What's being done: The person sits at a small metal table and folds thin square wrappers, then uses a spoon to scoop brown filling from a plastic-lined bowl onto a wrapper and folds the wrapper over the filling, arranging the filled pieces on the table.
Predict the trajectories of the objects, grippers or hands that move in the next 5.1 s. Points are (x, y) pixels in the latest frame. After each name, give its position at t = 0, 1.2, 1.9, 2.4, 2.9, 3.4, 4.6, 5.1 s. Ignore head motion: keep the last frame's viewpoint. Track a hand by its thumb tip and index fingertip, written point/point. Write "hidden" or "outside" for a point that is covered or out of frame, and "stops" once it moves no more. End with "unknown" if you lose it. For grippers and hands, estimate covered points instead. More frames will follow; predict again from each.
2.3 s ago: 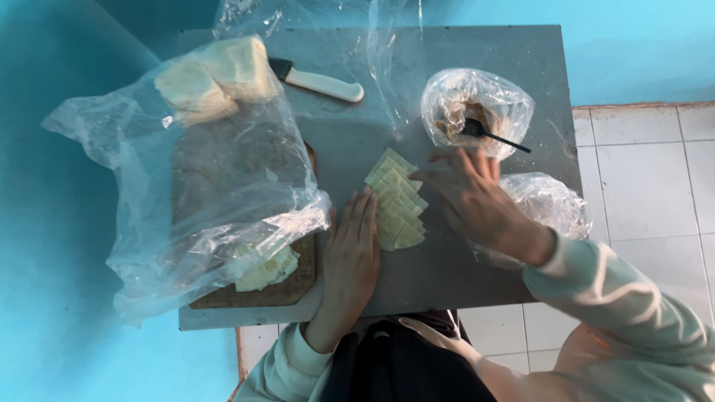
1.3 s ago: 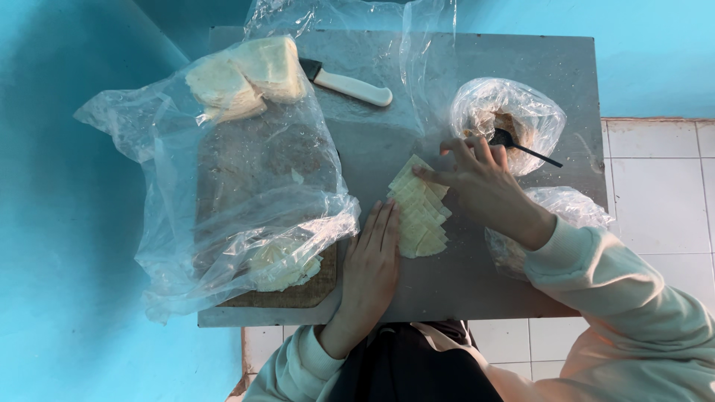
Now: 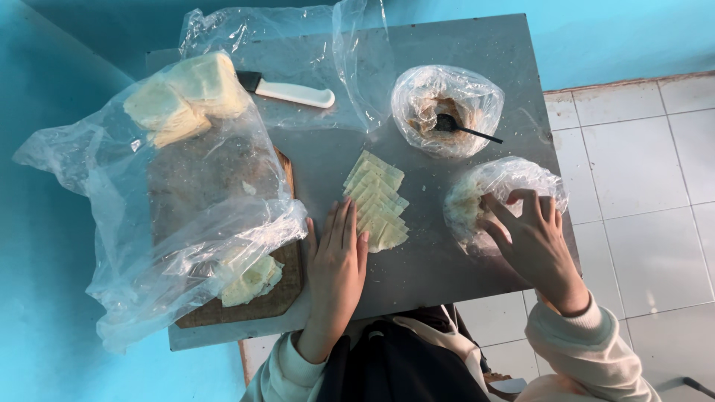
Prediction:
right hand: (483, 226)/(485, 197) (432, 183)/(391, 160) (408, 168)/(365, 143) (425, 195)/(378, 183) (422, 215)/(373, 212) (415, 231)/(372, 217) (517, 201)/(499, 181) (475, 228)/(472, 203)

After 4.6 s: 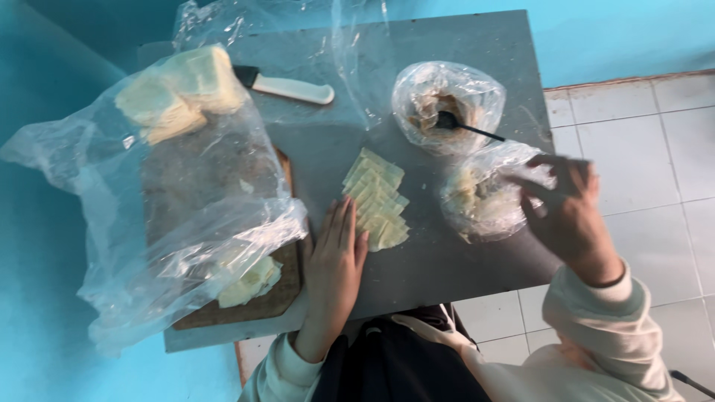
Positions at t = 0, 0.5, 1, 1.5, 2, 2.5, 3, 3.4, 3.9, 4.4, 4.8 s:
right hand: (518, 198)/(500, 178) (475, 225)/(472, 200) (473, 224)/(480, 203) (417, 223)/(395, 192) (414, 208)/(373, 196) (424, 165)/(368, 174) (423, 155)/(369, 162) (424, 150)/(374, 153) (409, 161)/(360, 158) (426, 149)/(384, 145) (507, 161)/(507, 116)

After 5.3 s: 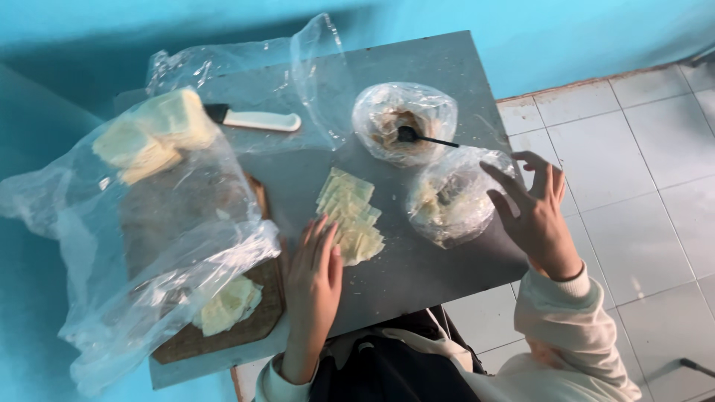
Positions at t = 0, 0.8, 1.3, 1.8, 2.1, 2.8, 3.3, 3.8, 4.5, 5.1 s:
black plastic spoon: (427, 138) (427, 138) (427, 138) (427, 138) (427, 138) (427, 138) (427, 138) (427, 138) (427, 138) (436, 125)
left hand: (335, 247)/(333, 222) (356, 258)/(366, 238) (362, 266)/(374, 251) (392, 276)/(401, 264) (471, 285)/(465, 262) (462, 240)/(472, 229) (466, 234)/(484, 226) (469, 238)/(485, 229) (449, 285)/(462, 262) (341, 258)/(324, 248)
right hand: (493, 197)/(486, 169) (500, 226)/(506, 197) (489, 217)/(509, 188) (491, 220)/(512, 189) (487, 229)/(491, 205) (476, 222)/(472, 208) (475, 255)/(470, 220) (487, 266)/(480, 241) (441, 156)/(452, 118) (439, 128)/(440, 122)

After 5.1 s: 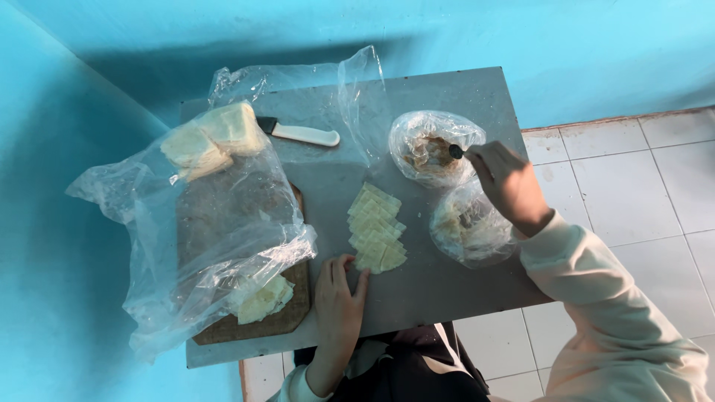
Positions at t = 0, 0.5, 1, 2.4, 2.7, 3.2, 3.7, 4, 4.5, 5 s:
black plastic spoon: (467, 154) (463, 156) (455, 159) (433, 231) (412, 251) (405, 253) (405, 260) (405, 262) stops
left hand: (366, 270)/(351, 259) (366, 270)/(355, 267) (368, 271)/(355, 256) (369, 273)/(363, 269) (369, 268)/(363, 266) (373, 269)/(367, 265) stops
right hand: (470, 157)/(471, 152) (480, 155)/(475, 153) (479, 148)/(467, 152) (471, 217)/(458, 223) (435, 239)/(424, 242) (431, 252)/(421, 249) (433, 266)/(425, 258) (433, 271)/(424, 262) (434, 274)/(427, 266) (439, 277)/(433, 269)

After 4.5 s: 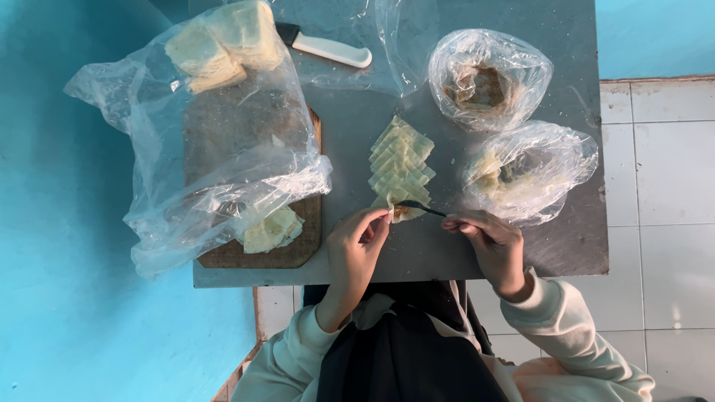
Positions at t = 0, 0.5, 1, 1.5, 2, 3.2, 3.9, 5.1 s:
black plastic spoon: (430, 211) (430, 213) (509, 120) (490, 111) stops
right hand: (457, 227)/(451, 217) (462, 230)/(457, 220) (518, 138)/(522, 128) (470, 169)/(477, 153) (420, 217)/(432, 204) (414, 219)/(410, 203) (410, 227)/(408, 204) (409, 214)/(404, 198)

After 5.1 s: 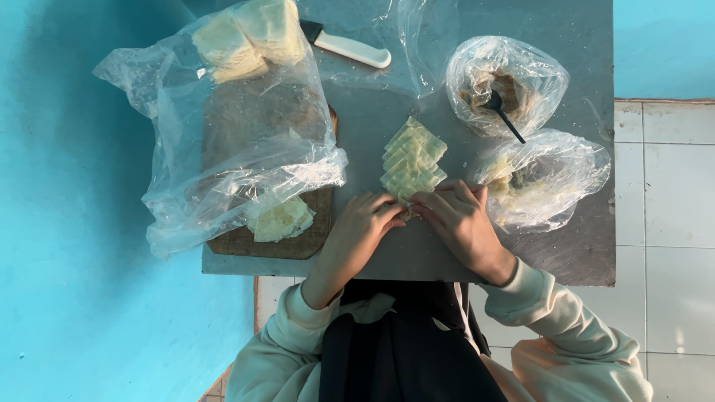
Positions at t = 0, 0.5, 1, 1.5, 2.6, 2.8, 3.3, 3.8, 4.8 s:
left hand: (403, 225)/(404, 210) (404, 214)/(402, 206) (405, 209)/(399, 204) (400, 211)/(402, 199) (401, 211)/(399, 200) stops

